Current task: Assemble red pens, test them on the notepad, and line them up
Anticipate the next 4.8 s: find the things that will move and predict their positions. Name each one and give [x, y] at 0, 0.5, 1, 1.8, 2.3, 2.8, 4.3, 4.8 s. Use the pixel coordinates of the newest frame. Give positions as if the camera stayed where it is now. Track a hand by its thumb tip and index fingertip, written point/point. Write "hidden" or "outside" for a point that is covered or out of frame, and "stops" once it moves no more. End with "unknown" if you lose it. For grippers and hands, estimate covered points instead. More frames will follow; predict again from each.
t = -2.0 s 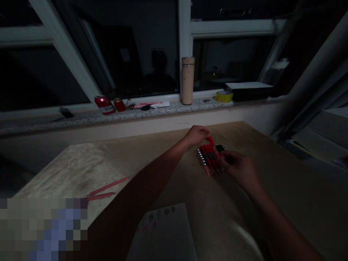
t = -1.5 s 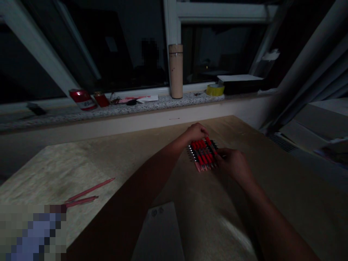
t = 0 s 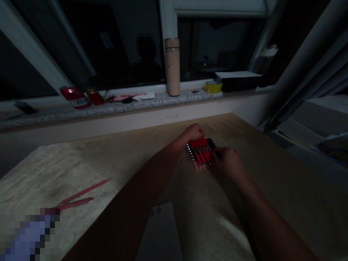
pink pen barrel: [84, 191] [84, 191] [84, 191] [84, 191] [84, 191] [84, 191] hidden [117, 169]
right hand: [215, 155]/[209, 154] [215, 155]/[210, 154] [217, 154]/[212, 154] [216, 154]/[213, 153] [215, 154]/[211, 154] [215, 152]/[212, 153] [125, 188]/[131, 193] [145, 165]/[145, 167]

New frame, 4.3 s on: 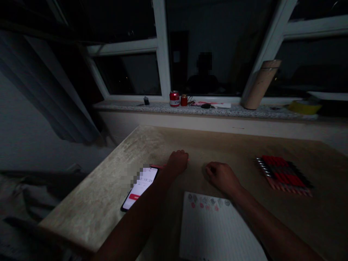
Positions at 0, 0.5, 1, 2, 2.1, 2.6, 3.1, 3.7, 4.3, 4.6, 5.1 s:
pink pen barrel: hidden [215, 151] [222, 158] [225, 159] [225, 158] [224, 159] [221, 158] [214, 159] stops
left hand: [189, 160]/[186, 160] [213, 151]/[211, 149] [210, 160]/[208, 158] [211, 160]/[209, 159] [211, 160]/[209, 159] [210, 159]/[208, 158] [210, 160]/[207, 158] [208, 162]/[209, 160] [208, 159]/[206, 163] stops
right hand: [207, 168]/[208, 174] [226, 157]/[222, 159] [241, 155]/[227, 155] [241, 157]/[232, 158] [242, 156]/[231, 157] [240, 156]/[231, 157] [238, 154]/[229, 158] [221, 163]/[219, 161] stops

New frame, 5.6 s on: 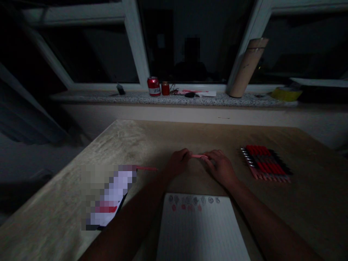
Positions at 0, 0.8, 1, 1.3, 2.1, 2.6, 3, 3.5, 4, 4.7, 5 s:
left hand: [191, 153]/[188, 160] [188, 150]/[185, 158] [188, 150]/[185, 158] [198, 160]/[196, 154] [196, 158]/[195, 156] [196, 158]/[195, 156] [197, 158]/[195, 157] [197, 158]/[194, 157] [199, 163]/[197, 160] [194, 159]/[194, 156] [195, 158]/[193, 158]
right hand: [203, 159]/[201, 158] [206, 156]/[208, 155] [207, 156]/[211, 152] [204, 160]/[208, 157] [215, 153]/[211, 156] [214, 153]/[211, 156] [213, 153]/[212, 160] [213, 153]/[212, 160] [204, 162]/[201, 160] stops

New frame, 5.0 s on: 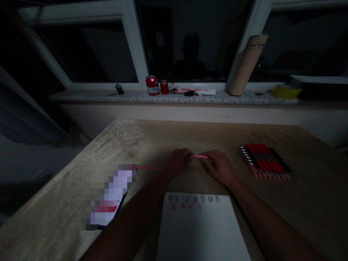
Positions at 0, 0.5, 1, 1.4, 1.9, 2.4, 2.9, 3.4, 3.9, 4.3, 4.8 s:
left hand: [194, 156]/[193, 157] [193, 155]/[190, 160] [191, 153]/[188, 159] [191, 154]/[188, 158] [191, 154]/[189, 159] [192, 155]/[189, 158] [191, 155]/[189, 158] [191, 154]/[188, 159] [192, 154]/[189, 158] [191, 153]/[188, 158] [189, 151]/[187, 158]

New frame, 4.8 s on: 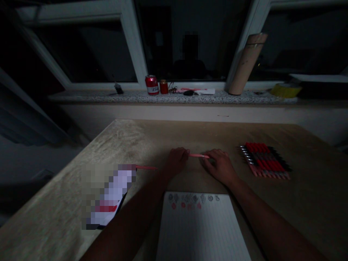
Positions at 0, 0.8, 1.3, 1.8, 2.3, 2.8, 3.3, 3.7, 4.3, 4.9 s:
pink pen barrel: [195, 155] [188, 151] [182, 149] [181, 148] [180, 154] hidden hidden hidden hidden hidden
white pen refill: hidden [201, 154] [201, 154] [201, 154] [200, 154] [199, 155] [199, 155] [200, 155] [199, 157] [194, 154]
left hand: [188, 151]/[186, 158] [183, 147]/[178, 155] [178, 143]/[173, 153] [179, 147]/[173, 149] [181, 156]/[174, 157] [185, 156]/[182, 152] [186, 153]/[185, 154] [182, 151]/[181, 151] [196, 157]/[193, 157] [182, 152]/[182, 152]

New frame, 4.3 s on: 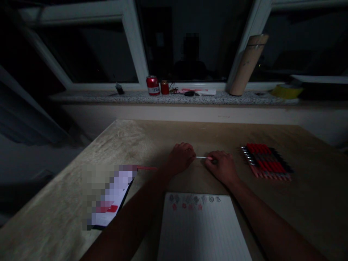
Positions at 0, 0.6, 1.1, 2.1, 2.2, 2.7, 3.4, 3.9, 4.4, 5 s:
white pen refill: [200, 157] [195, 155] stops
left hand: [197, 158]/[194, 158] [183, 153]/[183, 153] [183, 152]/[183, 152] [193, 159]/[190, 159] [192, 159]/[190, 159] [186, 157]/[184, 156] [189, 159]/[187, 157] [187, 159]/[187, 157] [179, 144]/[176, 151] [169, 141]/[168, 148]
right hand: [208, 160]/[207, 161] [209, 158]/[209, 159] [206, 159]/[206, 157] [200, 162]/[197, 160] [201, 162]/[197, 160] [199, 161]/[198, 159] [201, 162]/[199, 159] [210, 160]/[205, 156] [210, 155]/[208, 153] [225, 147]/[223, 152]

